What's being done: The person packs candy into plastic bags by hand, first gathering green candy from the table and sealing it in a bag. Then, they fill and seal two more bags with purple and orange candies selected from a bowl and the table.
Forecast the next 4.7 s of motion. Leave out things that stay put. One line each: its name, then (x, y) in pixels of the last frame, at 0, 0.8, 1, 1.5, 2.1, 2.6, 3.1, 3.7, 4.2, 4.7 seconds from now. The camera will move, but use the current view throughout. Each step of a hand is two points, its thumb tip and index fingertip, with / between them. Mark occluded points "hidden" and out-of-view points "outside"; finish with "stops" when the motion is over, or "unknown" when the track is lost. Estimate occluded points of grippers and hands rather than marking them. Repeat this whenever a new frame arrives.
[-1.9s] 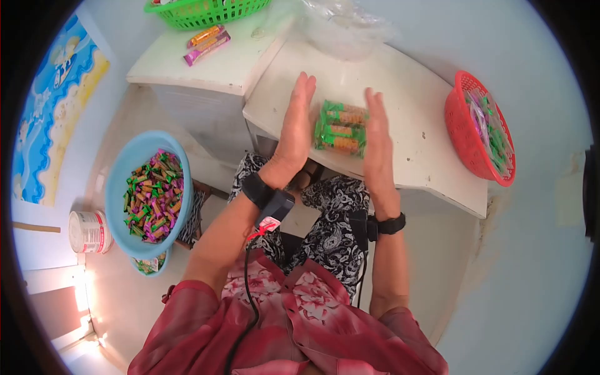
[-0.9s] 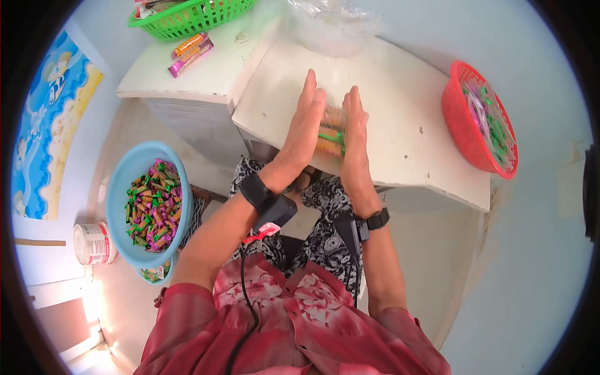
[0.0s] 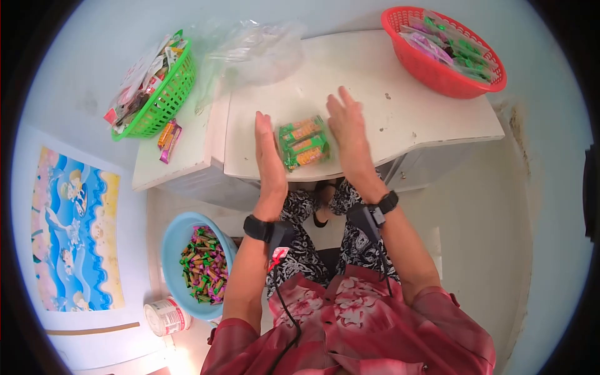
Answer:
clear bag of green candies: (304, 142) (313, 134) (293, 138) (268, 143) (283, 139) (292, 131) (301, 151) stops
left hand: (275, 128)/(262, 108) (304, 146)/(305, 142) (275, 144)/(277, 140) (224, 131)/(231, 123) (283, 157)/(253, 111) (291, 157)/(268, 111) (286, 177)/(279, 133) (306, 180)/(281, 132) (295, 173)/(277, 129) (297, 176)/(288, 135)
right hand: (359, 104)/(341, 89) (352, 126)/(344, 114) (330, 141)/(318, 126) (291, 128)/(296, 122) (300, 125)/(296, 111) (304, 148)/(294, 104) (330, 171)/(308, 149) (305, 134)/(295, 115) (304, 155)/(295, 121) (313, 154)/(316, 108)

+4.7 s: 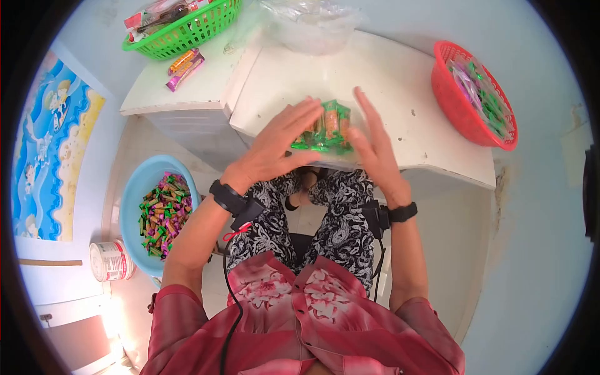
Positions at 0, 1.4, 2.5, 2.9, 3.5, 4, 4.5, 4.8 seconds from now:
clear bag of green candies: (325, 129) (342, 124) (334, 122) (347, 122) (359, 119) (328, 127) (320, 128) (325, 131)
left hand: (318, 152)/(323, 109) (320, 100)/(312, 81) (283, 99)/(279, 85) (343, 139)/(345, 107) (356, 132)/(360, 106) (308, 102)/(323, 102) (292, 91)/(314, 94) (319, 118)/(320, 94)
right hand: (341, 137)/(360, 95) (378, 100)/(370, 84) (400, 121)/(397, 106) (366, 147)/(388, 124) (366, 134)/(382, 107) (358, 125)/(367, 104) (359, 111)/(361, 109) (355, 108)/(356, 106)

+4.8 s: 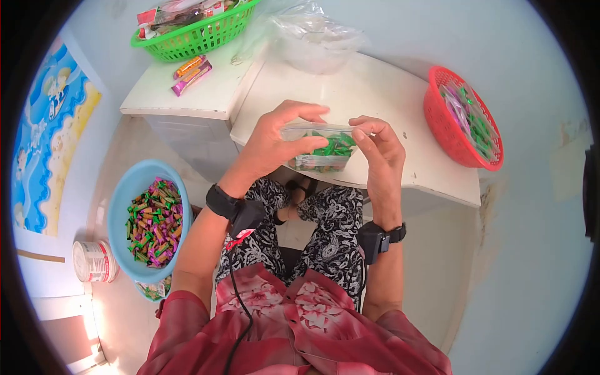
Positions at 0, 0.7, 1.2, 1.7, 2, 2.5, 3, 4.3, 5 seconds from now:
left hand: (323, 138)/(325, 115) (318, 130)/(316, 127) (308, 131)/(306, 127) (312, 133)/(313, 127) (310, 128)/(310, 123) (311, 123)/(309, 120) (308, 119)/(309, 118) (308, 144)/(308, 122) (320, 149)/(326, 117)
right hand: (357, 131)/(358, 128) (365, 131)/(364, 128) (379, 129)/(370, 131) (363, 124)/(369, 112) (338, 135)/(340, 130) (368, 135)/(369, 132) (372, 133)/(368, 127) (341, 159)/(344, 141) (339, 160)/(344, 141)

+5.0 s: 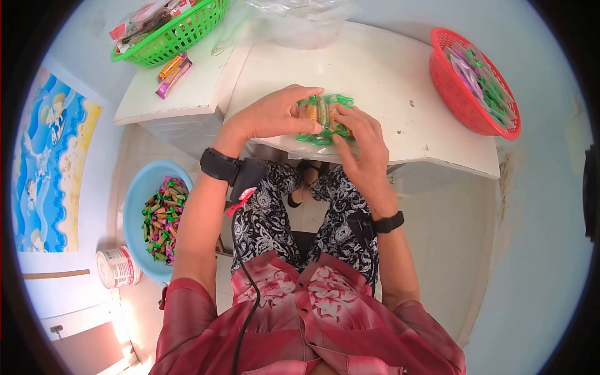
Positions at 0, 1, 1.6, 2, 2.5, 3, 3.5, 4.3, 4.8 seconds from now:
clear bag of green candies: (323, 120) (325, 123) (321, 122) (324, 123) (322, 121) (320, 124) (326, 122) (388, 116) (503, 41)
left hand: (315, 128)/(320, 93) (315, 107)/(305, 90) (301, 105)/(299, 83) (306, 103)/(302, 83) (320, 139)/(313, 86) (268, 91)/(278, 75) (271, 91)/(277, 75) stops
right hand: (337, 138)/(339, 116) (333, 141)/(340, 116) (336, 140)/(341, 106) (339, 139)/(346, 103) (324, 134)/(324, 91) (350, 158)/(354, 137) (333, 168)/(329, 149) (417, 78)/(421, 79) (516, 25)/(517, 28)

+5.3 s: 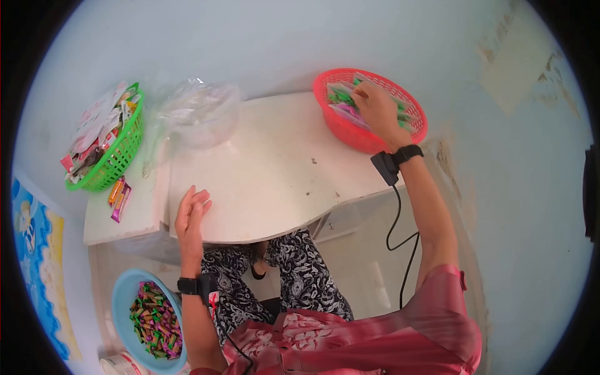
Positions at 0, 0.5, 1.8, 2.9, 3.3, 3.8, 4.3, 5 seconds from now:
empty clear zip bag: hidden hidden (197, 108) (228, 211) (230, 219) (234, 236) (247, 218) (240, 229)
left hand: (197, 203)/(195, 187) (208, 207)/(210, 194) (212, 210)/(211, 201) (200, 238)/(194, 221) (210, 227)/(216, 219) (220, 239)/(220, 226) (175, 272)/(176, 266) (146, 324)/(147, 328)
right hand: (355, 94)/(357, 93) (267, 104)/(268, 100) (203, 87)/(207, 88) (243, 204)/(244, 188) (248, 201)/(248, 198) (238, 208)/(240, 210) (256, 191)/(256, 195) (243, 207)/(248, 207)

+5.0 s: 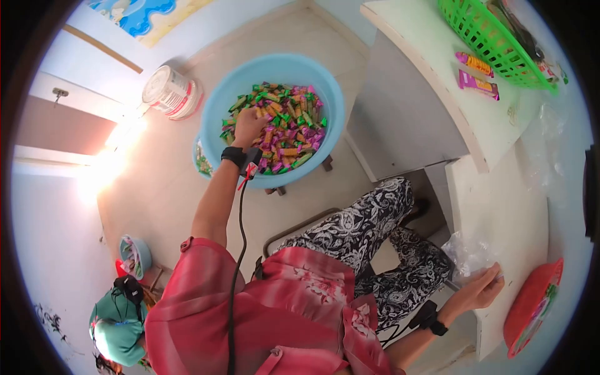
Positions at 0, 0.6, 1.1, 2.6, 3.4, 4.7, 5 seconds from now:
empty clear zip bag: (469, 255) (462, 256) (466, 252) (468, 270) (464, 264) (460, 265) (454, 264)
handful of purple-and-orange candies: hidden hidden (261, 103) (508, 207) (517, 227) stops
purple wrapped candy bar: (478, 85) (478, 85) (478, 85) (478, 85) (478, 85) (513, 221) (499, 232)
orange wrapped candy bar: (475, 64) (475, 64) (475, 64) (475, 64) (475, 64) hidden (505, 217)
left hand: (267, 119)/(261, 120) (286, 110)/(265, 92) (263, 111)/(262, 112) (507, 210)/(517, 206) (516, 147)/(537, 149) (512, 236)/(522, 219) (506, 228)/(516, 207)

